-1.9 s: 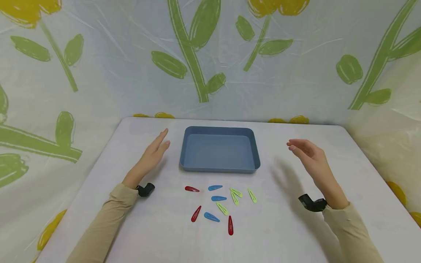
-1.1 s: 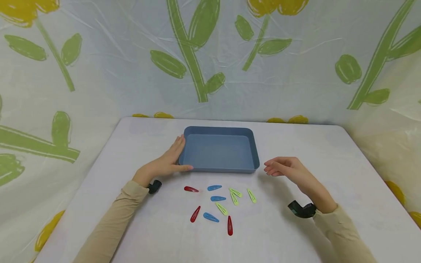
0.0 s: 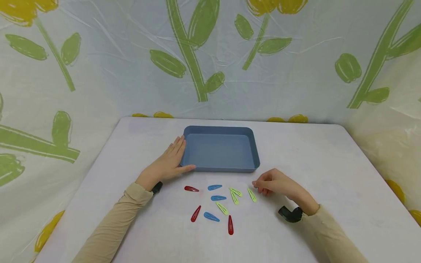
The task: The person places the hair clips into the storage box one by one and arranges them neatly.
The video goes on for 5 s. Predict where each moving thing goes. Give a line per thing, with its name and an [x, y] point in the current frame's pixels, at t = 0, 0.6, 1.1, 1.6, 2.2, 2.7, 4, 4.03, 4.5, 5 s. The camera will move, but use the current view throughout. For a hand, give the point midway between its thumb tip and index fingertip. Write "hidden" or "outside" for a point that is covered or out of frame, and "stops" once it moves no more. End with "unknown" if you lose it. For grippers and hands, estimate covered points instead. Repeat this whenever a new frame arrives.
light green hair clip: [252, 195] [252, 195] [252, 195] [253, 195] [252, 196] [253, 196] [246, 182] [245, 181] [241, 172] [237, 157]
right hand: [256, 189] [254, 192] [254, 193] [253, 194] [254, 196] [254, 197] [247, 184] [247, 183] [243, 174] [238, 159]

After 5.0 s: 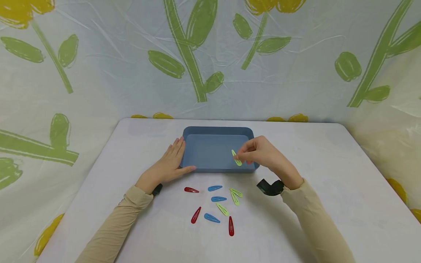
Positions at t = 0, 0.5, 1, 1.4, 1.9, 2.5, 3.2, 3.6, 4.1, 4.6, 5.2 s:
light green hair clip: [236, 158] [229, 145] [221, 135] [214, 124] [207, 118] [200, 123] [198, 131] [198, 133] [199, 138] [199, 141] [198, 142]
right hand: [237, 160] [229, 147] [222, 135] [214, 124] [208, 118] [200, 123] [198, 130] [197, 133] [199, 138] [199, 141] [199, 142]

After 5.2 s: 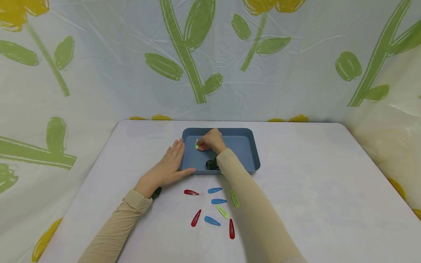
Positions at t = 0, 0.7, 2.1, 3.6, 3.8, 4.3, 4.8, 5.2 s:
right hand: [198, 144] [199, 144] [204, 138] [232, 177] [236, 185] [238, 196] stops

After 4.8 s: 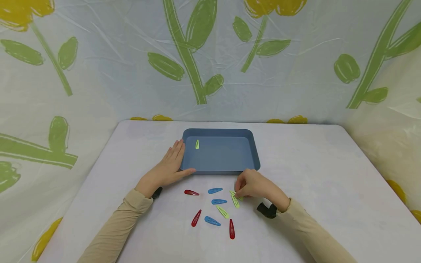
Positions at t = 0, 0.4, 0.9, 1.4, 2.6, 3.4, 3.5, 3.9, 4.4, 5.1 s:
light green hair clip: [237, 195] [237, 195] [237, 195] [237, 195] [232, 189] [229, 176] [228, 174] [227, 165] [222, 149] [216, 131]
right hand: [238, 197] [238, 197] [237, 196] [237, 196] [233, 192] [230, 179] [230, 177] [228, 168] [224, 152] [218, 133]

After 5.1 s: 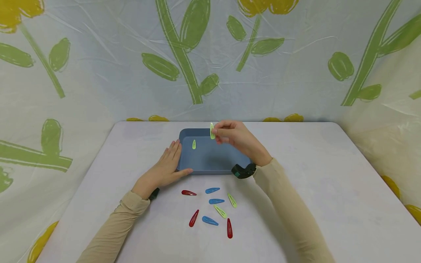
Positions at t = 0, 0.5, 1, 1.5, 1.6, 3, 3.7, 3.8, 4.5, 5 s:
light green hair clip: [212, 131] [207, 125] [206, 123] [204, 127] [204, 128] [204, 140] [204, 144] stops
right hand: [214, 133] [208, 127] [206, 122] [204, 127] [204, 128] [204, 140] stops

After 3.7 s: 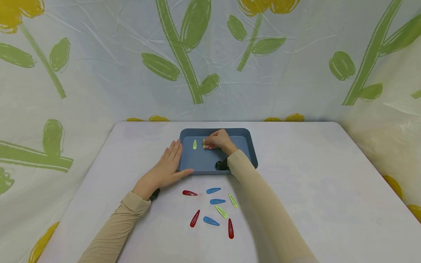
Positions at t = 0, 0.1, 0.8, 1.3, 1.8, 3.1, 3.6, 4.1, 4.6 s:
right hand: [204, 143] [204, 143] [205, 143] [206, 143] [206, 143] [213, 137] [222, 149] [232, 164] [234, 179]

